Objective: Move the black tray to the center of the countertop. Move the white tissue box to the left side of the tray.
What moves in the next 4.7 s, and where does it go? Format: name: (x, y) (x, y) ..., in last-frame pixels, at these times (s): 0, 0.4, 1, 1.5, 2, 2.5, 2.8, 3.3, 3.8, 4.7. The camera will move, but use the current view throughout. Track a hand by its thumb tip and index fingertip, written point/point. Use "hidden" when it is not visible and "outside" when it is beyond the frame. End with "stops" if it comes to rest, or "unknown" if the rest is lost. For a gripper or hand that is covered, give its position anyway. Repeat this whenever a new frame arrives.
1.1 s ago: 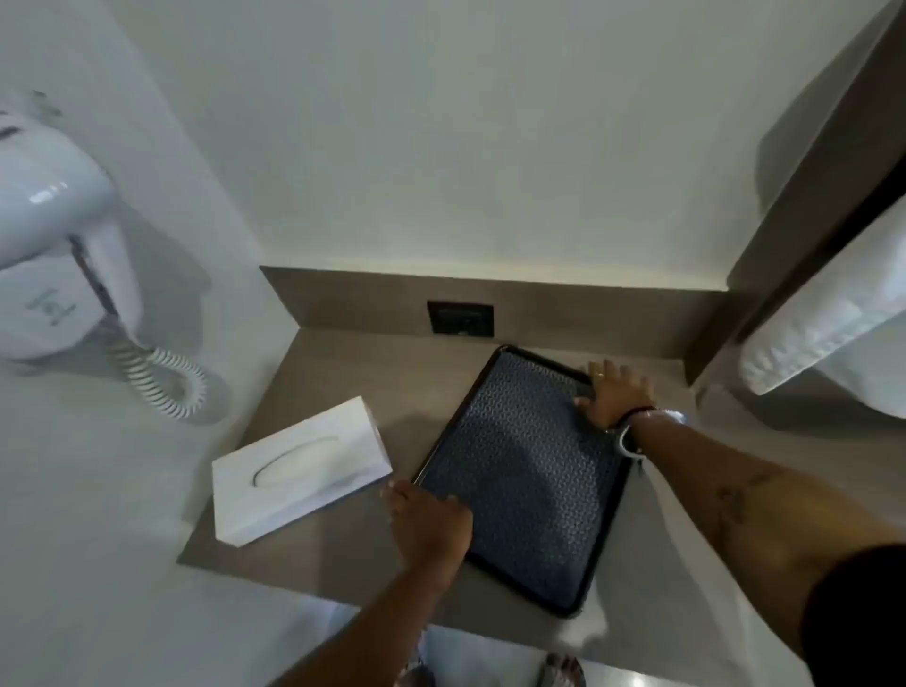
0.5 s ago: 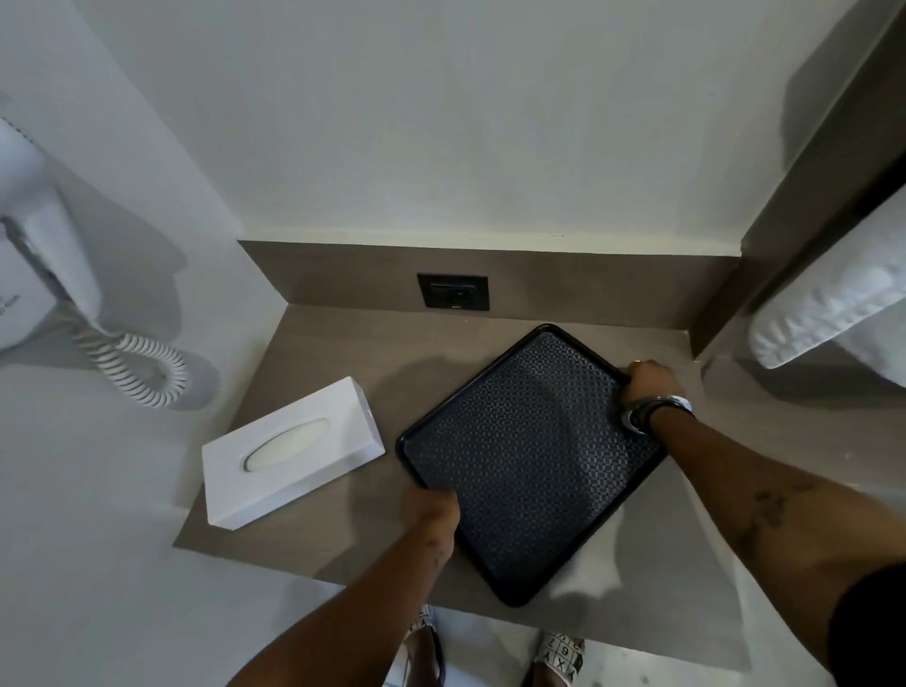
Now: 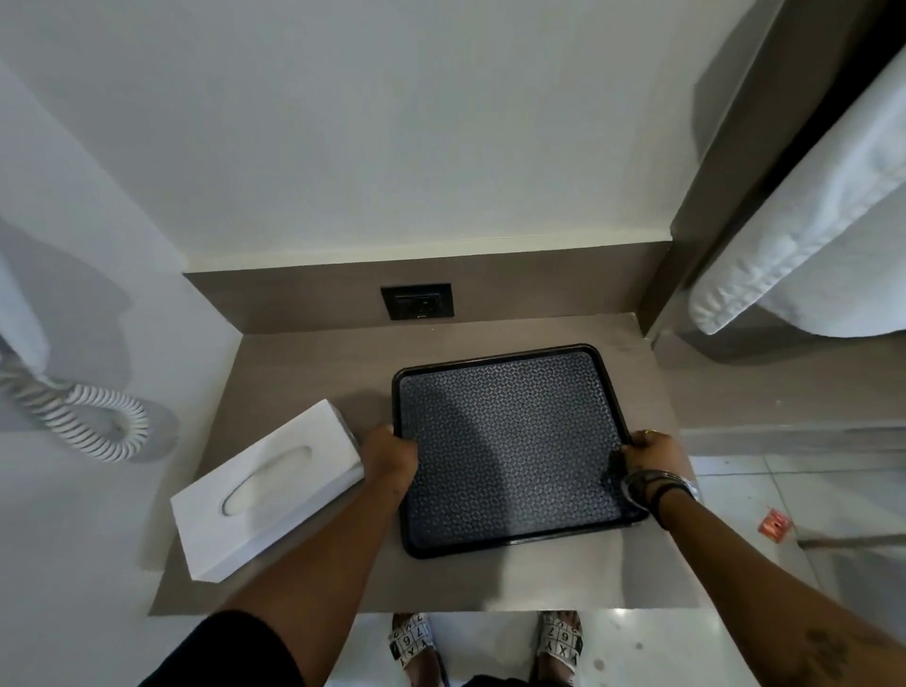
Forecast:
black rectangular tray: (512, 450) (505, 456) (502, 451) (506, 442) (500, 395) (500, 388) stops
white tissue box: (268, 487) (268, 487) (268, 487) (268, 487) (268, 487) (268, 487) (268, 487) (275, 481) (264, 451) (243, 398)
left hand: (409, 440)/(413, 445) (400, 450)/(407, 455) (474, 533)/(448, 476) (493, 581)/(462, 517) (493, 513)/(458, 458) (487, 500)/(462, 447) (427, 476)/(397, 412) (306, 526)/(266, 436) (300, 477)/(249, 408) (305, 416)/(260, 379)
right hand: (623, 453)/(617, 449) (616, 464)/(616, 457) (573, 508)/(594, 477) (511, 572)/(539, 515) (507, 501)/(531, 455) (504, 490)/(527, 442) (451, 543)/(458, 483) (389, 574)/(407, 507) (392, 564)/(408, 503) (398, 558)/(410, 503)

